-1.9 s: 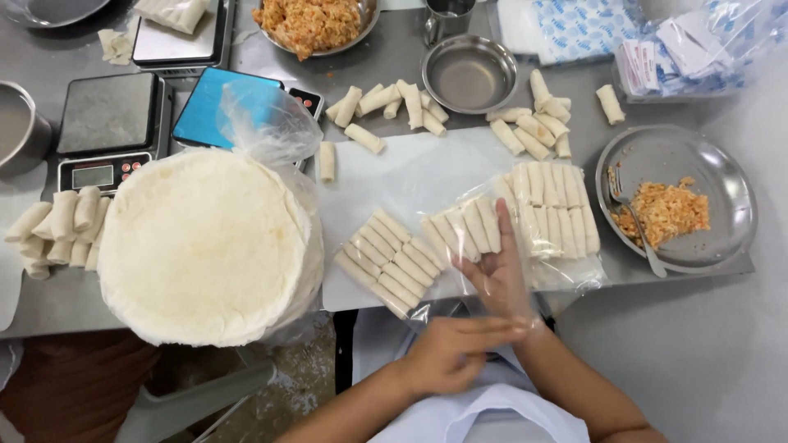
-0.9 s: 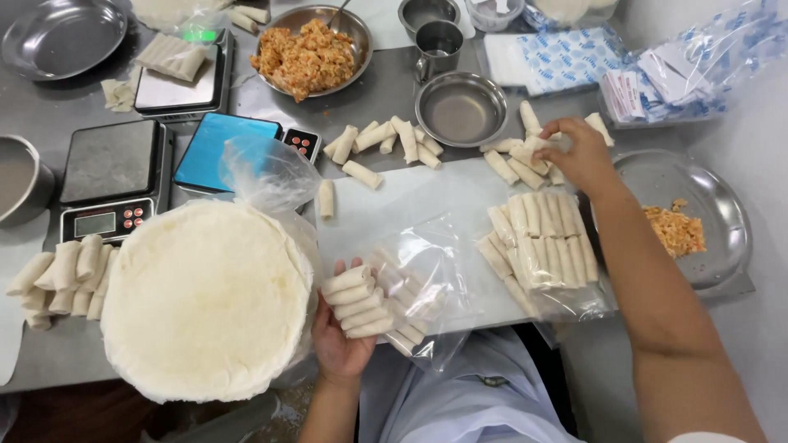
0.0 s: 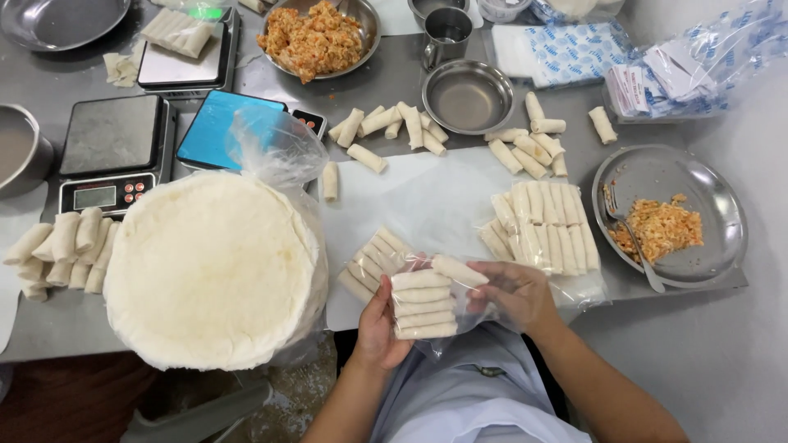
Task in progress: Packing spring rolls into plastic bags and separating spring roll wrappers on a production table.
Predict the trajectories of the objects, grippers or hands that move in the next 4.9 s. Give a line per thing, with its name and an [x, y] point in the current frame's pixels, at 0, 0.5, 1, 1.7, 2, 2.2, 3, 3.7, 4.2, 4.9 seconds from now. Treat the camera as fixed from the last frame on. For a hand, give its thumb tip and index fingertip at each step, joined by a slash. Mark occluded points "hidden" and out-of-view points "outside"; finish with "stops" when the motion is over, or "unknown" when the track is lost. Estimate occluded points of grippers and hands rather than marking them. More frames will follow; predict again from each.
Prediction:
clear plastic bag for spring rolls: [443, 303] [444, 305] [412, 258] [397, 251] stops
single spring roll: [459, 272] [420, 272] [393, 229] [406, 222] hidden hidden hidden hidden hidden hidden
bunch of spring rolls: hidden hidden hidden [502, 153] [448, 206] [436, 214] [446, 214] [455, 223] [434, 238] [441, 232]
left hand: [385, 275]/[422, 261] [387, 270]/[427, 258] [386, 263]/[366, 227] [383, 152]/[396, 142] [436, 193]/[443, 175] [416, 202]/[432, 185] [438, 202]/[429, 188] [460, 222]/[443, 199] [433, 229]/[427, 210] [442, 234]/[418, 202]
right hand: [475, 290]/[471, 264] [462, 294]/[457, 282] [550, 202]/[535, 190] [513, 146]/[494, 142] [456, 219]/[453, 186] [513, 165]/[507, 158] [465, 227]/[465, 209] [468, 233]/[472, 199] [509, 152]/[511, 134] [470, 240]/[468, 207]

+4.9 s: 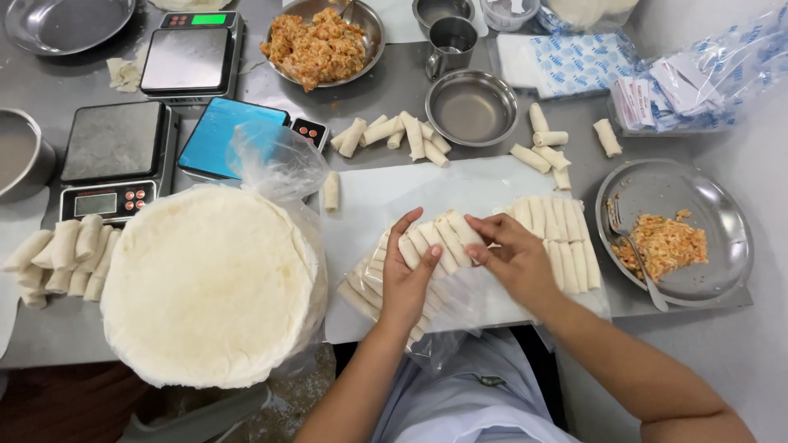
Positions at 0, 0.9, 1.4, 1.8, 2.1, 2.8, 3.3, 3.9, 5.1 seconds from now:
clear plastic bag for spring rolls: [380, 267] [380, 267] [380, 267] [398, 273] [393, 292] [399, 293] [411, 307] [413, 306] [401, 289]
bunch of spring rolls: [440, 244] [439, 257] [460, 282] [537, 250] [544, 259] [483, 379] [468, 342] [455, 335] [417, 304]
left hand: [440, 246]/[416, 212] [430, 263]/[407, 219] [427, 276]/[433, 253] [399, 296]/[418, 264] [429, 361]/[416, 309] [431, 361]/[429, 365] [454, 360]/[452, 360] [457, 368]/[457, 364] [447, 351]/[448, 340]
right hand: [469, 252]/[466, 218] [487, 244]/[479, 215] [456, 310]/[497, 257] [536, 276]/[568, 230] [539, 292]/[583, 236] [508, 419]/[488, 333] [472, 375]/[489, 321] [478, 356]/[478, 316] [470, 318]/[486, 304]

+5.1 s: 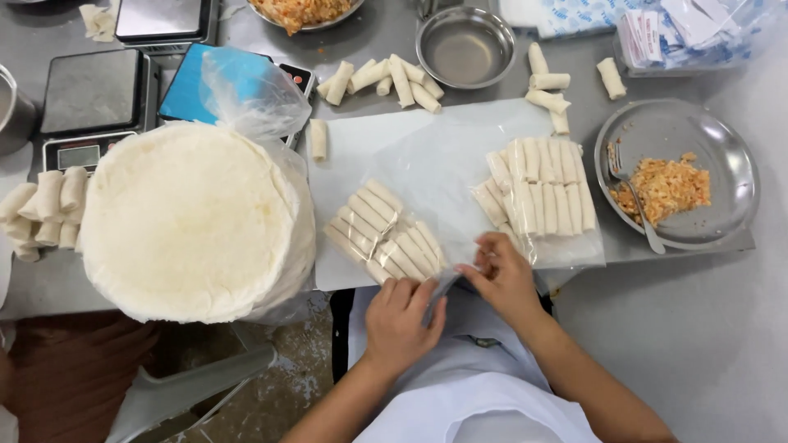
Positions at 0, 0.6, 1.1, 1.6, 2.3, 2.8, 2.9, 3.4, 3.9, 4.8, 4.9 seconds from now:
clear plastic bag for spring rolls: [389, 236] [387, 233] [382, 242] [373, 245] [370, 196] stops
filled bag of spring rolls: [377, 249] [377, 249] [377, 249] [366, 251] hidden hidden hidden [353, 214] stops
bunch of spring rolls: [408, 255] [400, 251] [399, 258] [385, 266] [377, 218] stops
bunch of spring rolls: hidden hidden hidden hidden hidden [336, 105] [348, 124] [376, 157] [379, 167] [367, 186] [364, 185]
left hand: [435, 294]/[435, 283] [397, 314]/[417, 301] [410, 327]/[431, 314] [373, 279]/[332, 247] [342, 132]/[318, 123] [338, 101]/[342, 94] [346, 110]/[354, 97] [381, 142]/[377, 133] [381, 155]/[379, 140] [368, 170]/[361, 151] [362, 169]/[355, 149]
right hand: [461, 266]/[477, 252] [409, 286]/[427, 227] [403, 289]/[420, 229] [388, 264]/[410, 229] [386, 98]/[375, 58] [388, 138]/[383, 121] [392, 123]/[390, 104] [414, 145]/[406, 106] [411, 123]/[418, 119] [397, 89]/[400, 71] [395, 77]/[400, 53]

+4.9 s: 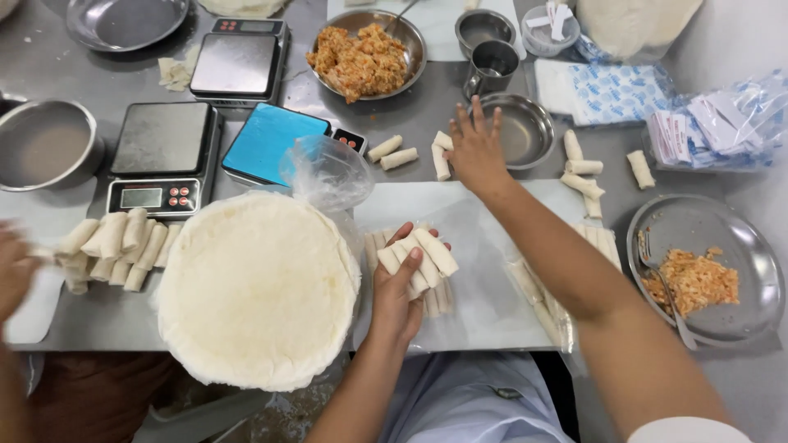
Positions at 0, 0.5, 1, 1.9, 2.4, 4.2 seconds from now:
clear plastic bag for spring rolls: hidden hidden hidden [488, 250] [510, 272] [538, 300]
bunch of spring rolls: [416, 261] [431, 247] [496, 277] [631, 287] [591, 307] [526, 273]
left hand: [418, 248]/[410, 225] [424, 247]/[405, 218] [472, 284]/[473, 251] [511, 304]/[510, 303] [478, 282]/[487, 279] [542, 408]/[592, 393]
right hand: [444, 155]/[450, 133] [462, 238]/[458, 216] [486, 304]/[533, 247] [631, 314]/[671, 263] [589, 331]/[622, 269] [510, 300]/[555, 251]

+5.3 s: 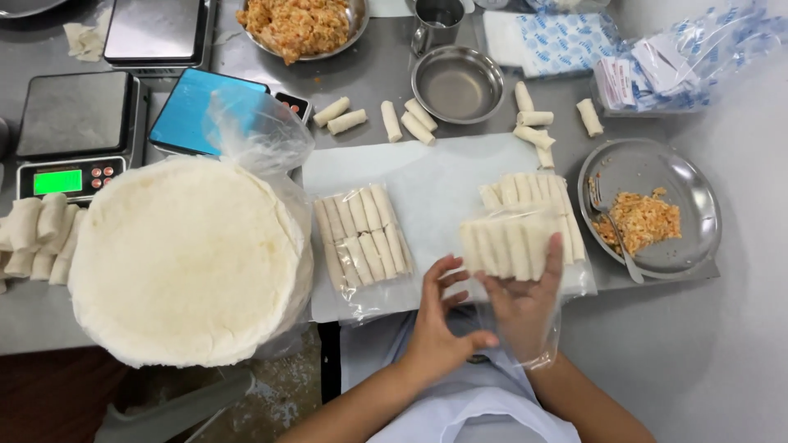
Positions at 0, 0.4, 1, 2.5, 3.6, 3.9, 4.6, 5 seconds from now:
clear plastic bag for spring rolls: [517, 273] [540, 272] [479, 308] [440, 300] [461, 320] [460, 326] [460, 326] [463, 332]
bunch of spring rolls: [515, 246] [533, 242] [439, 303] [410, 302] [434, 320] [433, 326] [435, 329] [434, 336]
single spring roll: [347, 121] [347, 121] [347, 121] [503, 281] [482, 298] [472, 299] [463, 298] [454, 299]
left hand: [500, 349]/[462, 267] [509, 363]/[518, 353] [405, 295]/[434, 274] [378, 288]/[405, 265] [401, 295]/[432, 277] [400, 297]/[433, 284] [399, 297]/[436, 290] [398, 295]/[445, 295]
right hand: [480, 283]/[554, 237] [503, 267]/[592, 238] [473, 334]/[443, 261] [516, 285]/[506, 266] [504, 316]/[479, 289] [487, 325]/[469, 282] [485, 324]/[472, 292] [475, 311]/[480, 298]

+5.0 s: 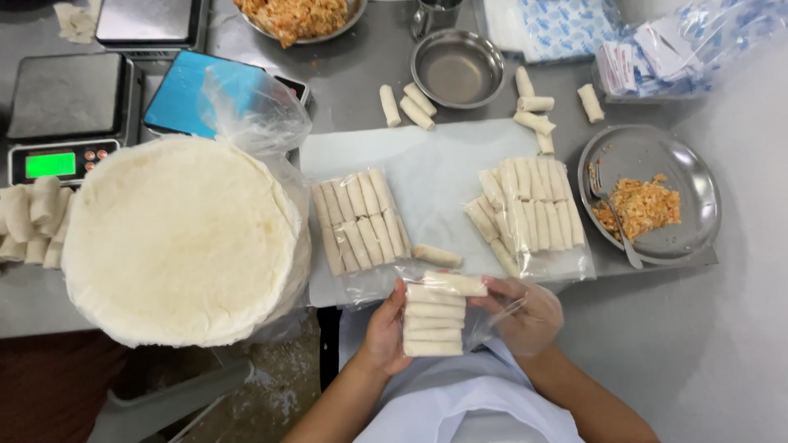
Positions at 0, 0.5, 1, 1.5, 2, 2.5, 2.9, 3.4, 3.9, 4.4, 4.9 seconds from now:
clear plastic bag for spring rolls: [362, 223] [362, 223] [362, 223] [357, 218] [355, 99] [349, 91] stops
filled bag of spring rolls: [348, 228] [348, 228] [348, 228] [344, 224] [344, 102] [340, 94] stops
clear plastic bag for spring rolls: [463, 317] [425, 317] [368, 319] [363, 306] [359, 311] [373, 306] [382, 267] [390, 264] stops
bunch of spring rolls: [369, 241] [369, 241] [369, 241] [365, 240] [351, 118] [349, 108] stops
bunch of spring rolls: [433, 322] [390, 325] [319, 334] [330, 317] [315, 316] [333, 305] [352, 264] [368, 242] stops
single spring roll: [454, 284] [392, 284] [330, 294] [331, 281] [334, 285] [360, 281] [381, 244] [382, 227] [382, 227] hidden hidden
single spring roll: [437, 256] [437, 256] [437, 256] [437, 256] [437, 256] [437, 256] [437, 256] [437, 256] [437, 256] [437, 256] [458, 242]
small bunch of spring rolls: [416, 107] [416, 107] [416, 107] [416, 107] [416, 107] [396, 112] [395, 141] [423, 172] [429, 148] [413, 186] [376, 254]
left hand: [398, 280]/[445, 280] [356, 282]/[404, 281] [294, 300]/[357, 282] [294, 292]/[336, 271] [299, 293]/[347, 269] [348, 289]/[364, 277] [373, 250]/[371, 227] [345, 148]/[338, 102] [369, 147]/[359, 104] [414, 177]/[406, 160] [380, 241]/[380, 227]
right hand: [475, 296]/[480, 282] [442, 305]/[437, 295] [435, 227]/[429, 235] [350, 212]/[370, 203] [356, 97]/[367, 81] [399, 94]/[400, 104] [399, 129]/[403, 119] [443, 172]/[434, 158] [431, 165]/[426, 152] [424, 196]/[428, 198] [461, 255]/[462, 240]

